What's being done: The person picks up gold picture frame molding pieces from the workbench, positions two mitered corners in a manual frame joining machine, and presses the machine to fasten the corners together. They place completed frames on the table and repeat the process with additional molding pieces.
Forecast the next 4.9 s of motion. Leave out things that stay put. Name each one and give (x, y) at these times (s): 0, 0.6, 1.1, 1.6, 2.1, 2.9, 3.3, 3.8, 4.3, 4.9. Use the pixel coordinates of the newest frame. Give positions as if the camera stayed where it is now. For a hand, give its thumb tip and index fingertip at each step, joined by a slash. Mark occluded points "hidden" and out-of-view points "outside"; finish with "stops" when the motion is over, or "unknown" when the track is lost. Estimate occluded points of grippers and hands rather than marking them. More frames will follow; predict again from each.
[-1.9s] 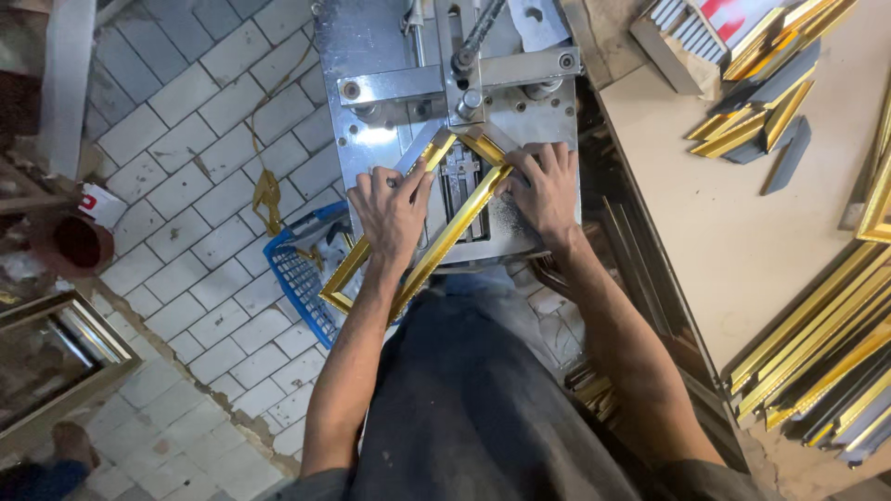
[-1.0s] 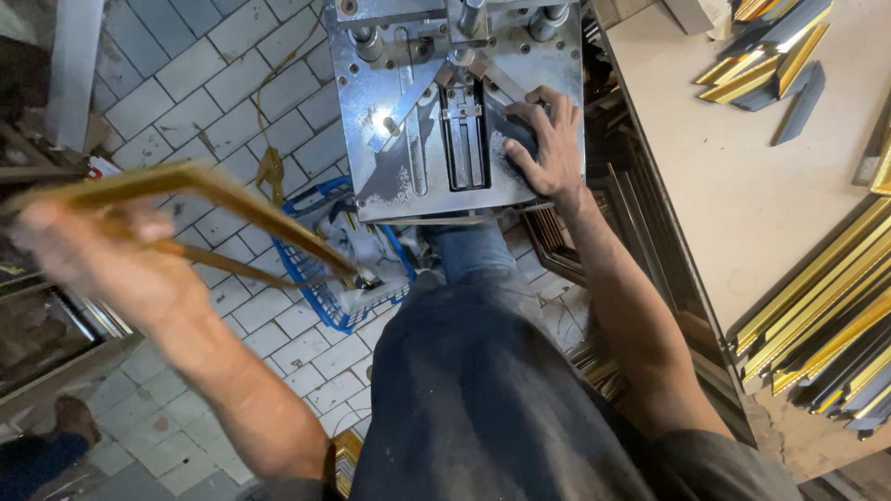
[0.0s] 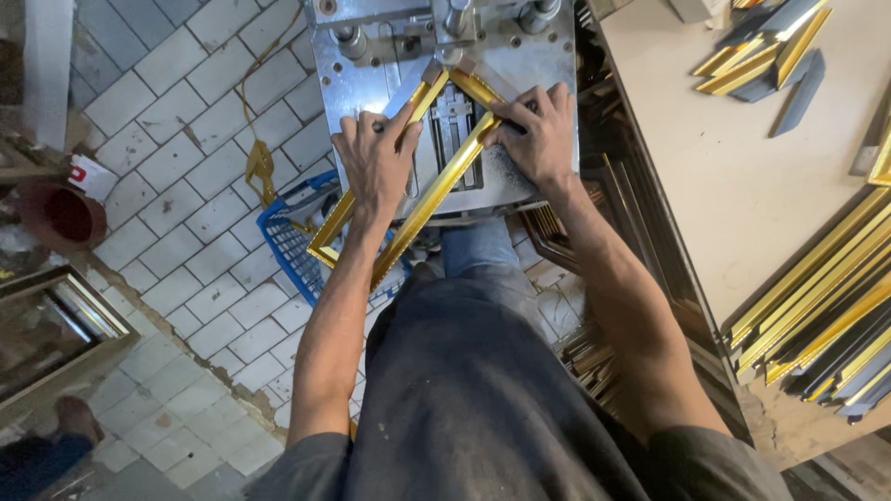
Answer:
gold rectangular picture frame: (404, 178) (400, 181) (432, 219) outside (888, 94) stops
short gold molding piece: (799, 93) (799, 93) (799, 93) (799, 93) (652, 151) (408, 199) (395, 185) (418, 110) (426, 98) (427, 90)
long gold molding piece: hidden hidden hidden hidden hidden outside outside (538, 176) (538, 143) (537, 137)
left hand: (420, 128)/(412, 103) (416, 125)/(405, 96) (386, 220)/(354, 195) (403, 181)/(385, 154) (458, 195)/(447, 158) (411, 209)/(403, 192) (393, 199)/(388, 179) (409, 150)/(412, 128) (422, 120)/(413, 105) (426, 116)/(409, 103)
right hand: (481, 141)/(490, 100) (480, 135)/(484, 94) (513, 247)/(493, 231) (869, 115)/outside (663, 186)/(668, 163) (845, 331)/(868, 351) outside (579, 234)/(575, 206) (510, 136)/(504, 109) (489, 115)/(493, 95)

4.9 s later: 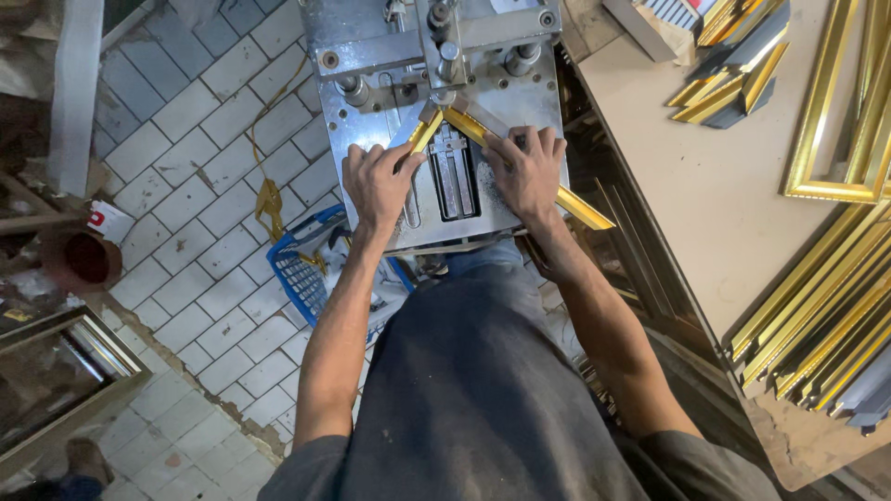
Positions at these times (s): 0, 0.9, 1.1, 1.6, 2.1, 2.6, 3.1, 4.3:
short gold molding piece: (425, 131) (427, 162) (493, 158) hidden hidden hidden hidden hidden
long gold molding piece: (529, 168) (495, 173) (551, 199) (821, 93) (802, 121) stops
short gold molding piece: hidden hidden hidden (731, 120) (728, 132) (414, 219) (411, 223) (420, 140)
long gold molding piece: hidden hidden hidden hidden hidden outside outside (527, 172)
left hand: (425, 154)/(409, 143) (411, 173)/(400, 172) (397, 174)/(383, 154) (391, 171)/(381, 156) (429, 193)/(404, 171) (426, 234)/(420, 223) (416, 239)/(412, 219) (422, 160)/(402, 146)
right hand: (483, 150)/(485, 133) (532, 221)/(538, 184) (598, 265)/(602, 244) (726, 112)/(763, 105) (704, 182)/(715, 170) (843, 285)/outside (864, 314)/(864, 324) (485, 159)/(485, 140)

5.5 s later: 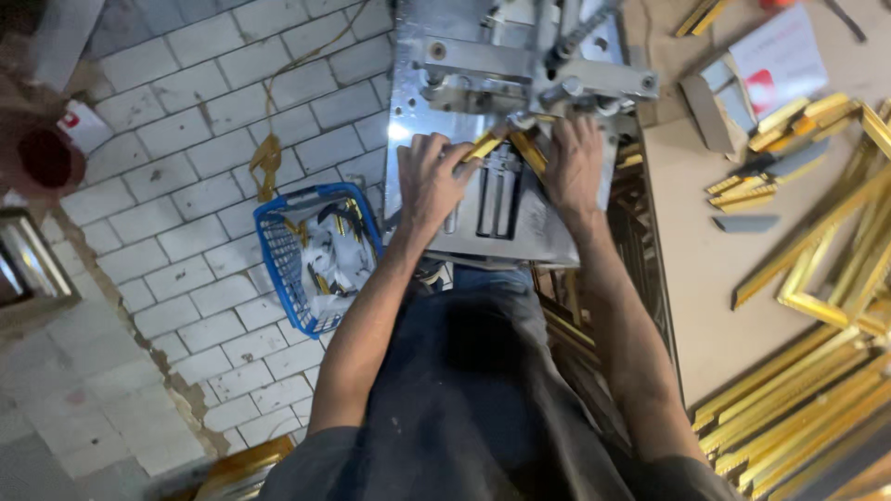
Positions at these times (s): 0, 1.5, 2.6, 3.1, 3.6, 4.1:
long gold molding piece: (536, 163) (572, 211) stops
left hand: (481, 165)/(469, 149) (471, 194)/(472, 181) (503, 213)/(507, 185) (506, 231)/(492, 168) (498, 217)/(487, 209) (498, 213)/(486, 216)
right hand: (548, 130)/(548, 111) (535, 223)/(543, 204) (520, 223)/(524, 208) (512, 175)/(516, 168) (502, 193)/(506, 180) (504, 194)/(509, 175)

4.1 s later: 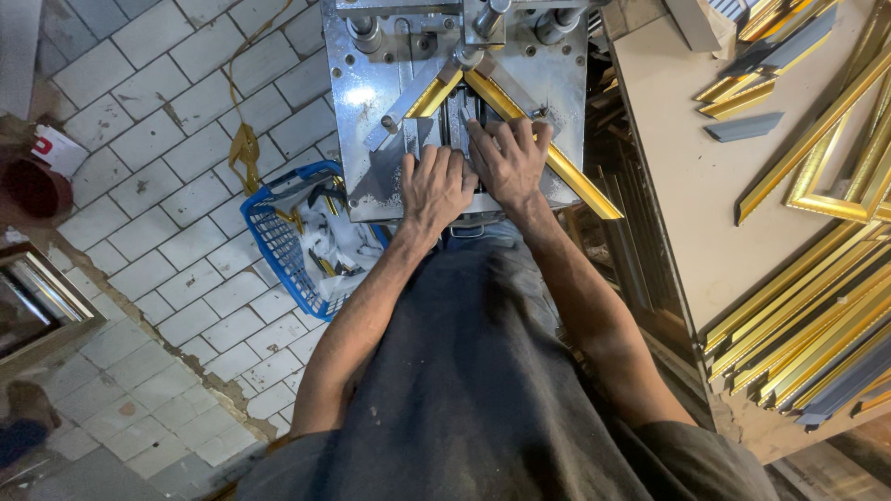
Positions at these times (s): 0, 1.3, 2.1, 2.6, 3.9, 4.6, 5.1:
short gold molding piece: hidden hidden hidden hidden (506, 128) (491, 94) (494, 97)
long gold molding piece: (814, 136) (814, 136) (814, 136) (814, 136) (460, 216) (440, 196) (442, 196)
short gold molding piece: (436, 93) (440, 95) (434, 100) (435, 161) (321, 320) (327, 252) (326, 254)
long gold molding piece: (543, 145) (542, 149) (545, 149) (517, 183) (432, 260) (390, 155) (387, 155)
left hand: (468, 161)/(456, 166) (431, 125)/(426, 106) (427, 124)/(413, 128) (446, 199)/(439, 183) (398, 262)/(390, 248) (423, 133)/(418, 109) (430, 124)/(424, 98)
right hand: (469, 138)/(469, 116) (506, 134)/(500, 107) (505, 132)/(508, 114) (544, 224)/(569, 191) (500, 194)/(523, 145) (485, 143)/(488, 113) (482, 145)/(510, 108)

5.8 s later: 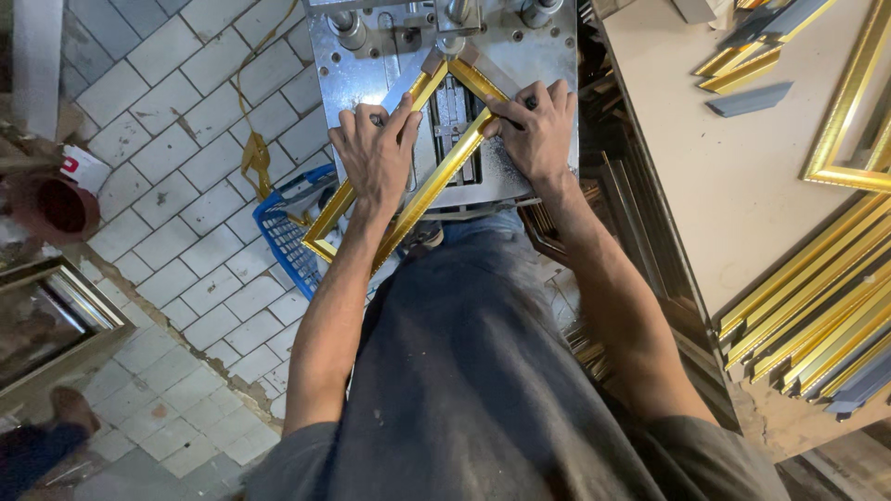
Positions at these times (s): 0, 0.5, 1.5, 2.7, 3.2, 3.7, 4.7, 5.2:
short gold molding piece: (477, 84) (479, 85) (478, 88) (326, 286) (323, 247) (322, 251) (508, 14) hidden
long gold molding piece: (434, 188) (438, 187) (437, 189) (365, 211) (375, 151) (377, 157) (663, 79) hidden
short gold molding piece: (320, 250) (323, 251) (323, 250) (483, 124) (477, 82) (479, 91) (740, 203) hidden
long gold molding piece: (376, 150) (378, 152) (376, 158) (450, 211) (437, 187) (435, 194) (576, 140) hidden
short gold molding piece with gray back: (749, 100) (749, 100) (749, 100) (749, 100) (749, 100) (749, 100) (749, 100) (717, 137)
left hand: (421, 114)/(411, 91) (421, 117)/(412, 90) (421, 121)/(413, 96) (464, 87)/(446, 90) (419, 123)/(414, 98) (421, 127)/(415, 106) (384, 184)/(350, 147) (420, 169)/(407, 141)
right hand: (481, 120)/(484, 93) (480, 130)/(484, 103) (496, 123)/(491, 100) (493, 151)/(509, 93) (481, 141)/(495, 94) (486, 139)/(496, 99) (640, 190)/(646, 172) (751, 137)/(763, 119)

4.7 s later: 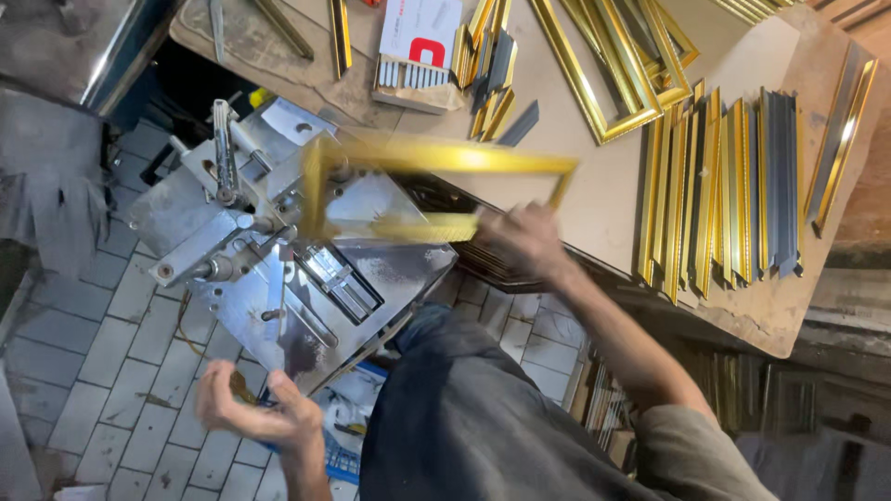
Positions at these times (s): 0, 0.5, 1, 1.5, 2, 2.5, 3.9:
short gold molding piece with gray back: (519, 125) (525, 154) (378, 295) (314, 367) (324, 287) (301, 258) (331, 294)
long gold molding piece: hidden hidden hidden (734, 177) (499, 210) (397, 236) (407, 270)
left hand: (299, 360)/(255, 353) (336, 320)/(310, 308) (381, 294)/(381, 284) (333, 363)/(315, 362) (329, 310)/(317, 305) (307, 278)/(290, 271) (306, 306)/(296, 303)
right hand: (496, 226)/(485, 216) (545, 139)/(541, 125) (458, 302)/(467, 276) (719, 217)/(737, 220) (563, 253)/(551, 238) (394, 247)/(383, 231) (470, 280)/(449, 264)

